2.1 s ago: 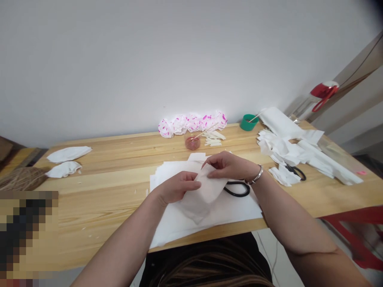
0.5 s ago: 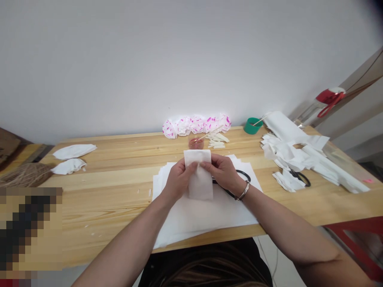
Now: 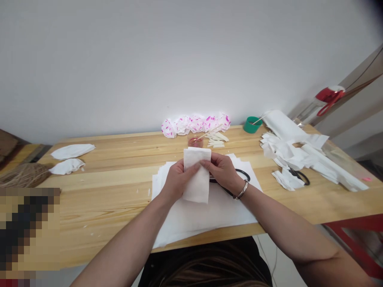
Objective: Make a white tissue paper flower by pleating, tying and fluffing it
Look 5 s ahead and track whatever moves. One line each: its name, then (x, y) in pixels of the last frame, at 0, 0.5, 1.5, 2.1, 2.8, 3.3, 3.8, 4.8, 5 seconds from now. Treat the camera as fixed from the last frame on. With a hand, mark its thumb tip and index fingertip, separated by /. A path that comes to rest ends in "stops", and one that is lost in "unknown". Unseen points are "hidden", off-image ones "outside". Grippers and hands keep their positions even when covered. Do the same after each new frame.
large black scissors: (230, 179) (230, 179) (233, 182) (246, 170) (239, 167) (239, 168) (238, 167) (230, 168) (228, 169)
left hand: (200, 165)/(198, 162) (198, 162)/(201, 164) (195, 162)/(198, 161) (198, 166)/(201, 165) (201, 168)/(202, 168) (201, 168)/(203, 169) (201, 169)/(203, 168) (197, 163)/(198, 163) (197, 164)/(199, 164)
right hand: (201, 161)/(201, 165) (200, 159)/(203, 164) (249, 186)/(240, 182) (241, 179)/(246, 173) (233, 177)/(239, 174) (234, 177)/(243, 175) (232, 176)/(249, 173) (225, 180)/(239, 175) (224, 181)/(236, 173)

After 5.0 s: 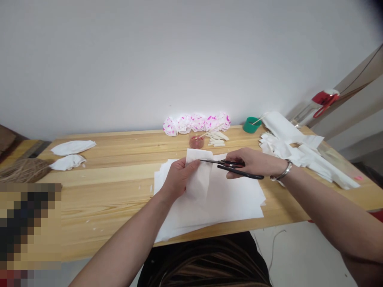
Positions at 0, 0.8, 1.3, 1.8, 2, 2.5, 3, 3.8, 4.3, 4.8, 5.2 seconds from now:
folded white tissue paper: (199, 175) (199, 177) (200, 177) (200, 181) (200, 182) (201, 183) (202, 183) (182, 181) (186, 174) (195, 168) (190, 163)
large black scissors: (230, 166) (225, 168) (225, 166) (222, 169) (222, 169) (223, 169) (223, 171) (222, 181) stops
narrow white tissue strip: hidden hidden hidden hidden hidden hidden hidden (196, 162) (244, 134) hidden hidden
left hand: (200, 161)/(201, 161) (201, 162)/(201, 163) (200, 161)/(203, 163) (202, 164)/(204, 166) (202, 165)/(204, 167) (202, 165)/(205, 164) (204, 167)/(207, 169) (181, 155)/(181, 161) (184, 155)/(188, 162) (189, 151)/(191, 152) (180, 150)/(183, 149)
right hand: (226, 177)/(236, 170) (219, 178)/(231, 174) (219, 178)/(232, 172) (216, 180)/(230, 174) (217, 181)/(232, 176) (217, 181)/(230, 174) (217, 181)/(234, 176) (196, 169)/(196, 157) (257, 138)/(250, 136) (199, 150)/(201, 152) (227, 182)/(222, 179)

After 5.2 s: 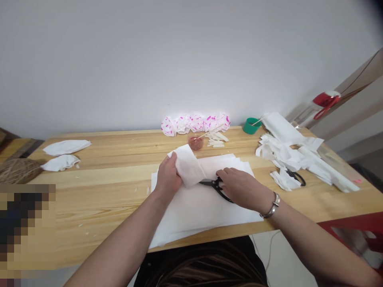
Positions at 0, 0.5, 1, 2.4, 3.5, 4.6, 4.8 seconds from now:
folded white tissue paper: (188, 165) (189, 166) (190, 167) (196, 162) (196, 158) (197, 159) (197, 163)
large black scissors: (220, 186) (238, 176) (248, 174) stops
left hand: (178, 151)/(180, 150) (178, 152)/(181, 151) (183, 153)/(187, 154) (181, 150)/(202, 152) (189, 156)/(198, 155) (193, 159)/(200, 160) (195, 159)/(201, 159)
right hand: (225, 184)/(221, 181) (243, 182)/(239, 178) (197, 163)/(198, 167) (199, 167)/(199, 168) (196, 163)/(198, 168) (198, 164)/(201, 168) (198, 162)/(203, 169)

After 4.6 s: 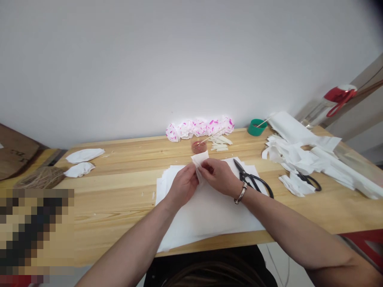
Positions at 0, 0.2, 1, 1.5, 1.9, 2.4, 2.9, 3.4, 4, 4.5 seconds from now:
folded white tissue paper: (200, 163) (199, 167) (200, 164) (201, 164) (199, 168) (205, 178) (204, 179) (203, 179) (200, 175) (199, 166)
left hand: (196, 163)/(202, 165) (197, 164)/(203, 164) (185, 158)/(189, 158) (184, 157)/(187, 160) (186, 160)/(191, 158) (188, 158)/(202, 159) (200, 168)/(202, 158) (200, 168)/(202, 158) (200, 167)/(201, 162) (184, 159)/(187, 158)
right hand: (201, 168)/(205, 173) (201, 166)/(206, 174) (215, 155)/(215, 158) (217, 151)/(219, 155) (208, 157)/(213, 161) (201, 164)/(203, 166) (201, 164)/(203, 170) (200, 164)/(201, 170) (202, 162)/(203, 169) (216, 155)/(222, 158)

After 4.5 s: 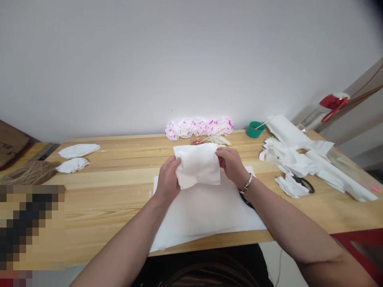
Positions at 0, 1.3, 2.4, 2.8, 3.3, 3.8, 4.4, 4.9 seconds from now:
folded white tissue paper: (197, 165) (202, 169) (199, 175) stops
left hand: (184, 158)/(186, 157) (190, 161)/(195, 159) (190, 162)/(193, 161) (189, 162)/(191, 162) (188, 162)/(192, 161) (186, 162)/(188, 157) (183, 163)/(185, 162) (188, 163)/(180, 167)
right hand: (215, 155)/(221, 158) (210, 150)/(211, 154) (212, 158)/(215, 165) (211, 159)/(222, 166) (213, 158)/(222, 166) (214, 159)/(210, 155) (215, 161)/(212, 161) (210, 161)/(210, 165)

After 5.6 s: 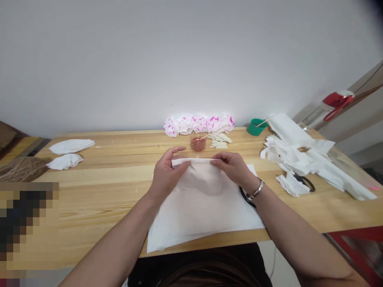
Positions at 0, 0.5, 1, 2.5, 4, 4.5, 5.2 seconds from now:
left hand: (192, 161)/(185, 149) (192, 167)/(194, 165) (195, 165)/(194, 162) (194, 166)/(194, 162) (193, 168)/(194, 166) (191, 165)/(193, 164) (189, 162)/(189, 163)
right hand: (212, 161)/(211, 163) (213, 158)/(214, 160) (214, 158)/(212, 155) (214, 160)/(212, 159) (217, 158)/(216, 159) stops

